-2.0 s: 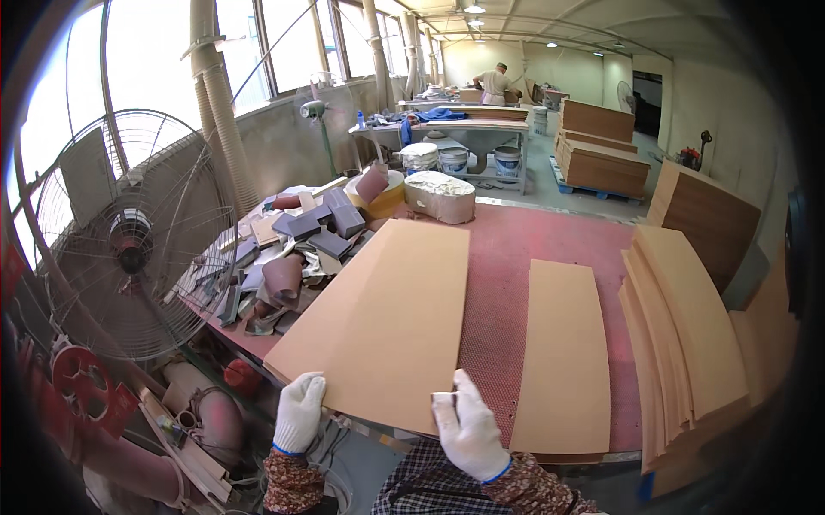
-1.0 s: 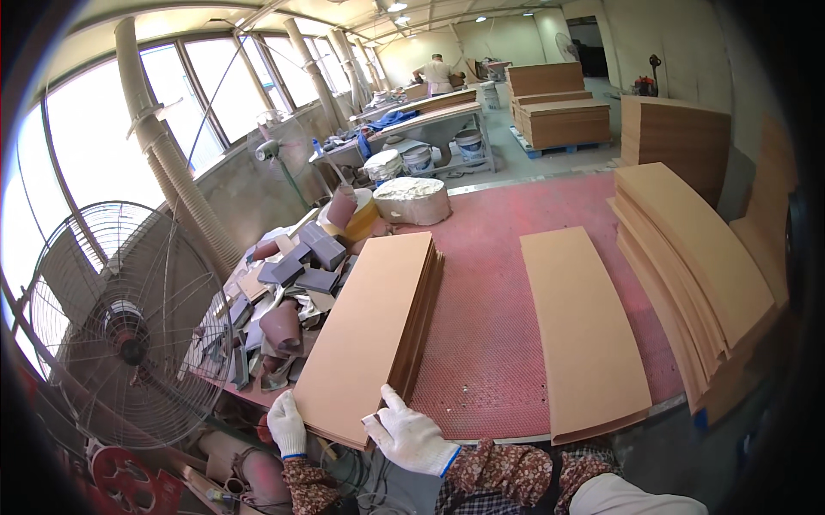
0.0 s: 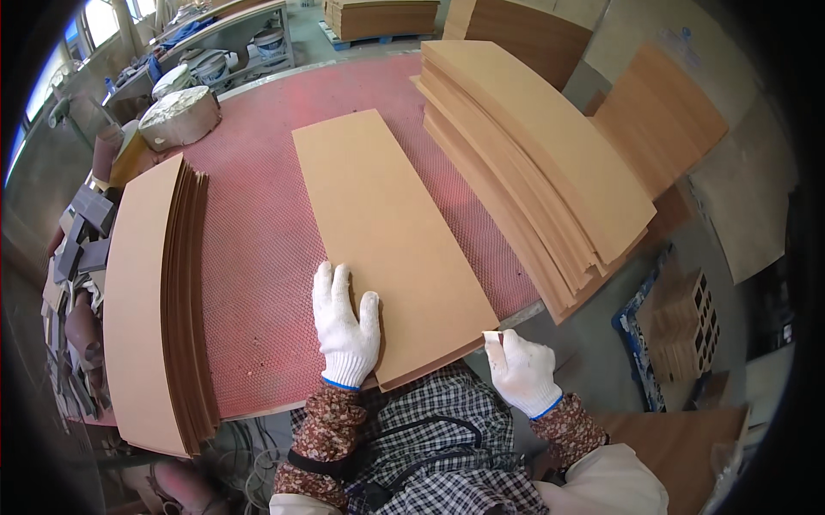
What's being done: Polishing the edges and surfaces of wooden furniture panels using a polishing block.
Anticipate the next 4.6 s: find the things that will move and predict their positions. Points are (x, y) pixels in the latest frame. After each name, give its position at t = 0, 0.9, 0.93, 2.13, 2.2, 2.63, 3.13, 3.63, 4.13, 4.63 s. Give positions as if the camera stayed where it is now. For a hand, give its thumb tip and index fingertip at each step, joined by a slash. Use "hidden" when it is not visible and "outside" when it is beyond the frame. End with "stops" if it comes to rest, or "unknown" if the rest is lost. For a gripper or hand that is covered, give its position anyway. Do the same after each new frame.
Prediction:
small white polishing block: (492, 336) (392, 133) (387, 128) (464, 264) (477, 291) (490, 351) (449, 290) (367, 123) (360, 109) (414, 202)
left hand: (368, 297)/(339, 268) (378, 317)/(351, 282) (381, 318)/(355, 284) (371, 306)/(347, 274) (369, 306)/(345, 273) (368, 302)/(344, 271) (371, 310)/(343, 276) (385, 318)/(356, 282) (389, 326)/(363, 289) (381, 310)/(350, 276)
right hand: (489, 343)/(499, 344) (391, 148)/(399, 149) (388, 139)/(395, 139) (460, 271)/(476, 279) (471, 299)/(485, 306) (482, 357)/(496, 365) (446, 298)/(463, 307) (368, 131)/(377, 134) (361, 113)/(368, 114) (409, 207)/(423, 214)

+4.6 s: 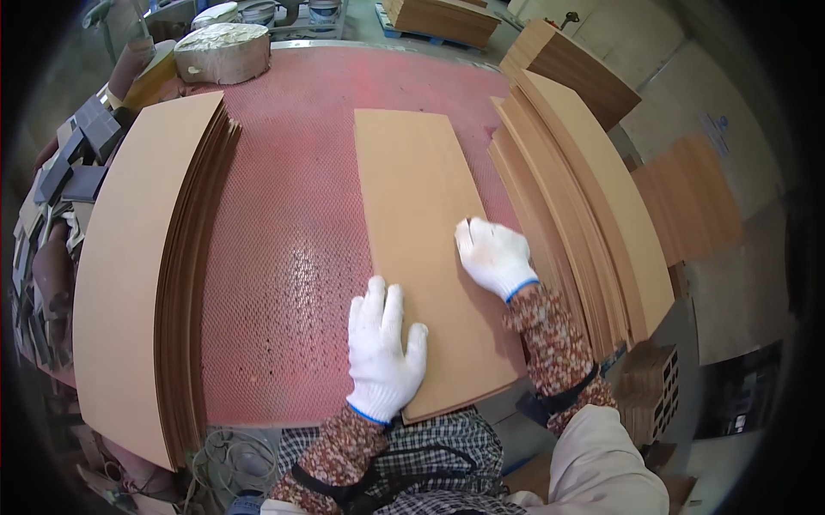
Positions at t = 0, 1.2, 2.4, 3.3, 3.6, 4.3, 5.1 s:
small white polishing block: (464, 224) (460, 300) (421, 126) (480, 385) (464, 392) (422, 154) (403, 113)
left hand: (413, 331)/(391, 289) (409, 326)/(390, 287) (423, 340)/(402, 295) (410, 318)/(392, 282) (403, 317)/(393, 282) (411, 333)/(401, 293) (413, 341)/(403, 296)
right hand: (461, 229)/(468, 238) (456, 307)/(466, 311) (422, 133)/(429, 137) (472, 391)/(484, 401) (459, 399)/(472, 408) (415, 163)/(423, 168) (404, 122)/(411, 126)

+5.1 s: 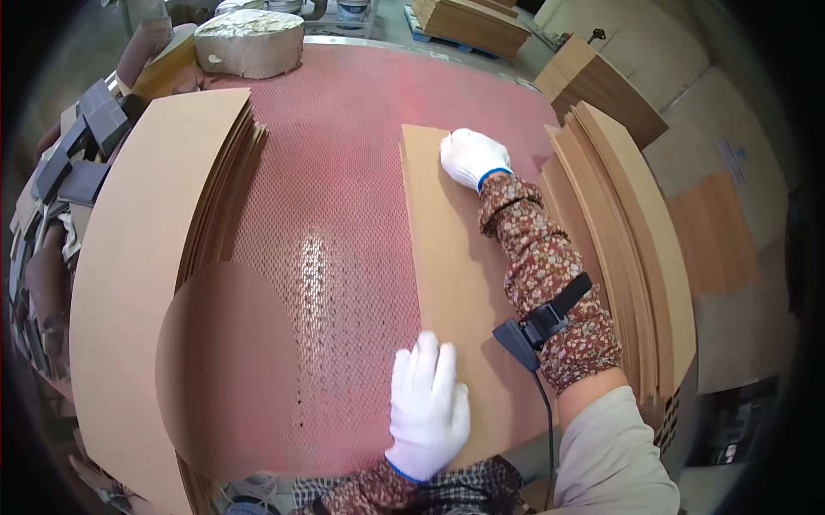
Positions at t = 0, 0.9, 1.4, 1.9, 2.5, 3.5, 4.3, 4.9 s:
small white polishing block: (449, 134) (496, 435) (476, 434) (452, 197) hidden (474, 408) (536, 386) (539, 386)
left hand: (452, 393)/(447, 347) (443, 374)/(441, 335) (438, 379)/(439, 342) (450, 390)/(448, 350) (449, 402)/(445, 360) (438, 374)/(438, 341) (426, 431)/(419, 399) (433, 428)/(416, 397)
right hand: (450, 145)/(455, 149) (489, 443)/(498, 446) (467, 441)/(484, 451) (449, 207)/(457, 213) (425, 120)/(428, 122) (466, 415)/(481, 427) (532, 391)/(534, 395) (536, 390)/(536, 392)

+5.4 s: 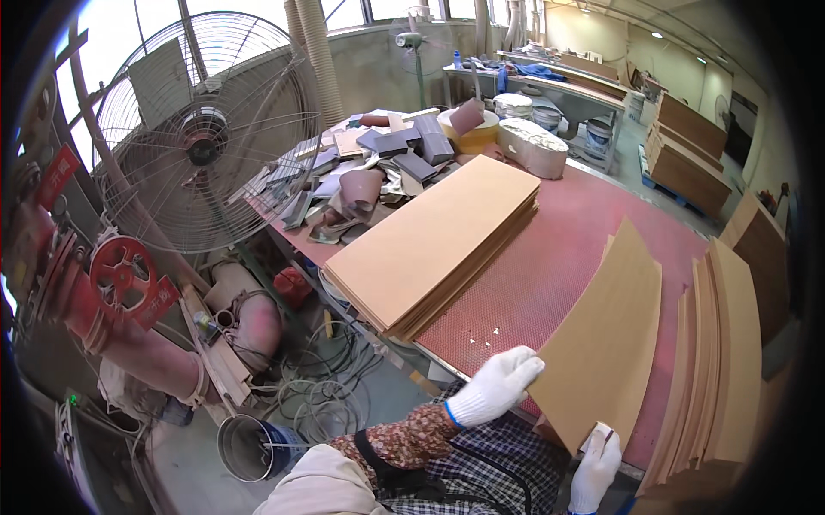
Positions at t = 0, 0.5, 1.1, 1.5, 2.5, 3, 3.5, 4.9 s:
thin tan wooden panel: (610, 337) (454, 256) (447, 236) (448, 231) (439, 220) stops
small white polishing block: (598, 434) (480, 349) (397, 319) (408, 295) (538, 378) (610, 461) (602, 462) (659, 256)
left hand: (539, 362)/(538, 374) (348, 288)/(359, 305) (324, 258)/(320, 254) (326, 254)/(333, 252) (382, 319)/(387, 291) (580, 356)/(580, 333) (580, 360)/(580, 334) (576, 393)/(585, 357)
right hand: (599, 432)/(594, 428) (478, 347)/(484, 341) (392, 321)/(402, 331) (403, 296)/(410, 294) (525, 388)/(530, 383) (603, 465)/(606, 465) (598, 463)/(597, 478) (657, 261)/(659, 267)

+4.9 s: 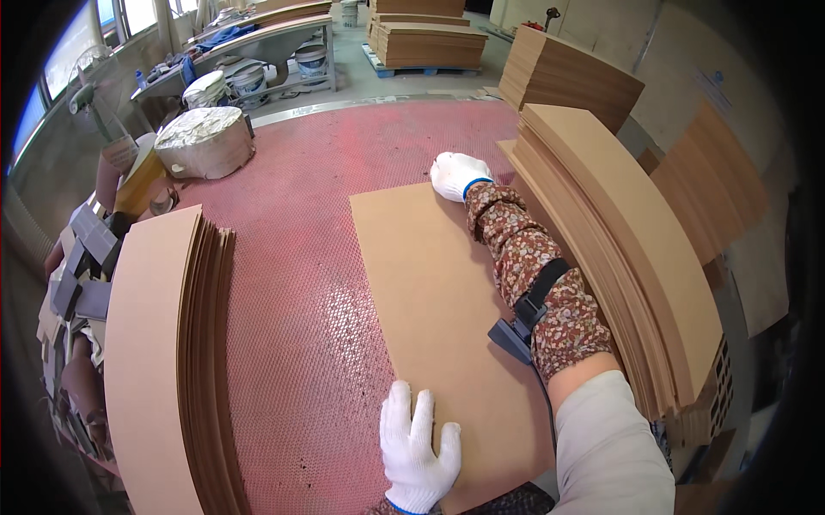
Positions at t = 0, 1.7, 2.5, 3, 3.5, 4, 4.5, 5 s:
small white polishing block: (436, 161) (533, 459) (434, 186) (424, 165) (483, 301) (531, 463) (519, 471) (471, 308)
left hand: (450, 430)/(426, 396) (432, 403)/(410, 373) (440, 420)/(420, 389) (450, 423)/(428, 394) (438, 406)/(416, 378) (433, 398)/(412, 371) (434, 400)/(414, 370) (446, 406)/(422, 376)
right hand: (437, 170)/(442, 172) (531, 464)/(542, 470) (433, 199)/(441, 199) (426, 173)/(434, 170) (480, 308)/(493, 312) (526, 468)/(538, 476) (513, 479)/(524, 480) (471, 316)/(481, 315)

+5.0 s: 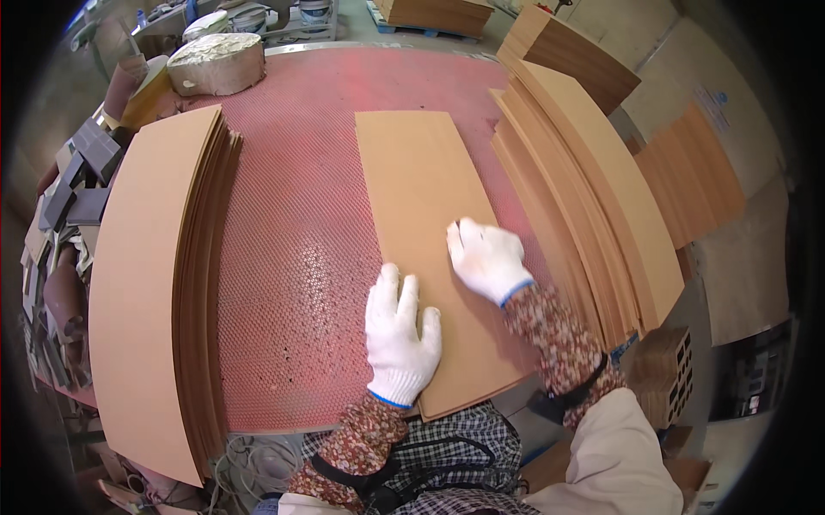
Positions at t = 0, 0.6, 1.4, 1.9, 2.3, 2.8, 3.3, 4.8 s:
small white polishing block: (454, 227) (407, 105) (457, 237) (495, 388) (478, 394) (427, 208) (394, 110) (480, 392)
left hand: (427, 313)/(407, 279) (431, 327)/(412, 291) (427, 308)/(407, 276) (419, 302)/(403, 274) (412, 305)/(405, 279) (412, 313)/(403, 284) (417, 324)/(410, 291) (411, 307)/(407, 283)
right hand: (454, 232)/(462, 236) (409, 114)/(412, 116) (457, 247)/(466, 250) (487, 396)/(498, 402) (474, 400)/(487, 407) (426, 215)/(436, 222) (399, 118)/(405, 120) (475, 399)/(486, 404)

